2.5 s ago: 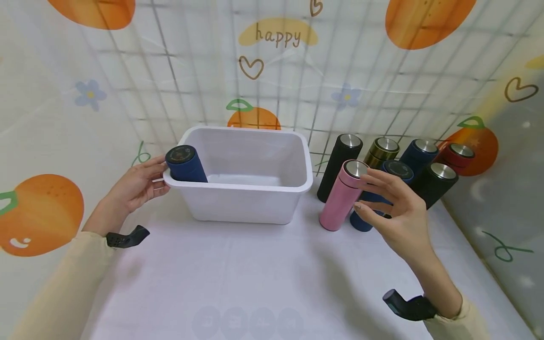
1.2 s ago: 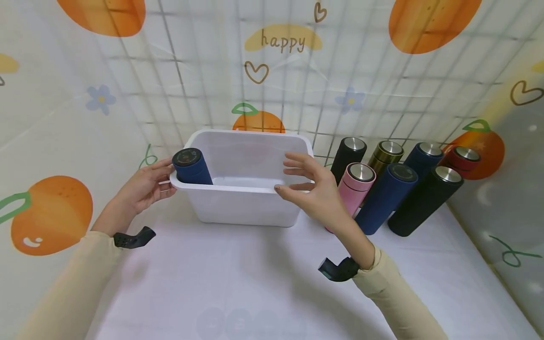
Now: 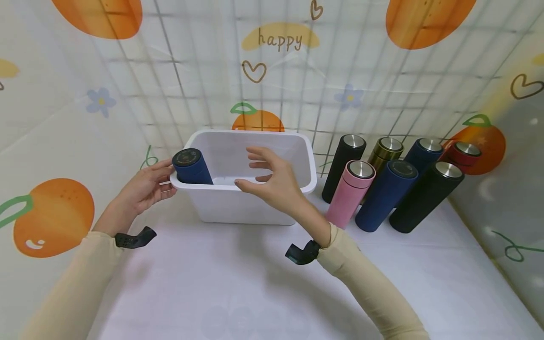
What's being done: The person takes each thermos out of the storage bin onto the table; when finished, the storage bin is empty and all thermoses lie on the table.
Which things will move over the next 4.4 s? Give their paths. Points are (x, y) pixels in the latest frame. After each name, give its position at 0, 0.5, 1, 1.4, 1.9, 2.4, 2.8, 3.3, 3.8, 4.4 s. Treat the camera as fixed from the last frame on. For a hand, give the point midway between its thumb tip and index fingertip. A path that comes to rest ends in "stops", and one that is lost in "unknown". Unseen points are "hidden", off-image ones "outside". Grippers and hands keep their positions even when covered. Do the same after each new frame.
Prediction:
navy blue thermos with a dark lid: (193, 169) (193, 169) (193, 169) (193, 169) (191, 168) (191, 167) (190, 167) (195, 161) (201, 149) (207, 132)
right hand: (239, 165) (224, 164) (206, 163) (196, 161) (189, 162) (187, 163) (186, 164) (188, 148) (191, 128) (196, 106)

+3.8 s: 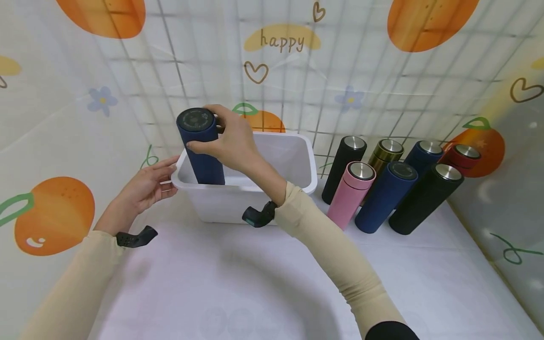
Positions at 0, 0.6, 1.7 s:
navy blue thermos with a dark lid: (202, 149) (209, 132) (251, 138)
right hand: (193, 128) (199, 106) (245, 108)

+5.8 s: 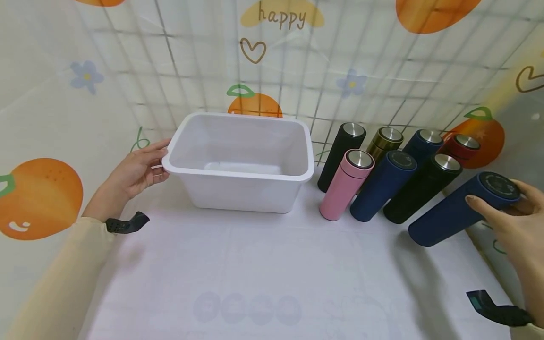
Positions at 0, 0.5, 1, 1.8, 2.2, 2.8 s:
navy blue thermos with a dark lid: (460, 211) (466, 207) (466, 205) (459, 197) (455, 194) (455, 194)
right hand: (485, 190) (489, 188) (496, 186) (481, 175) (477, 173) (475, 177)

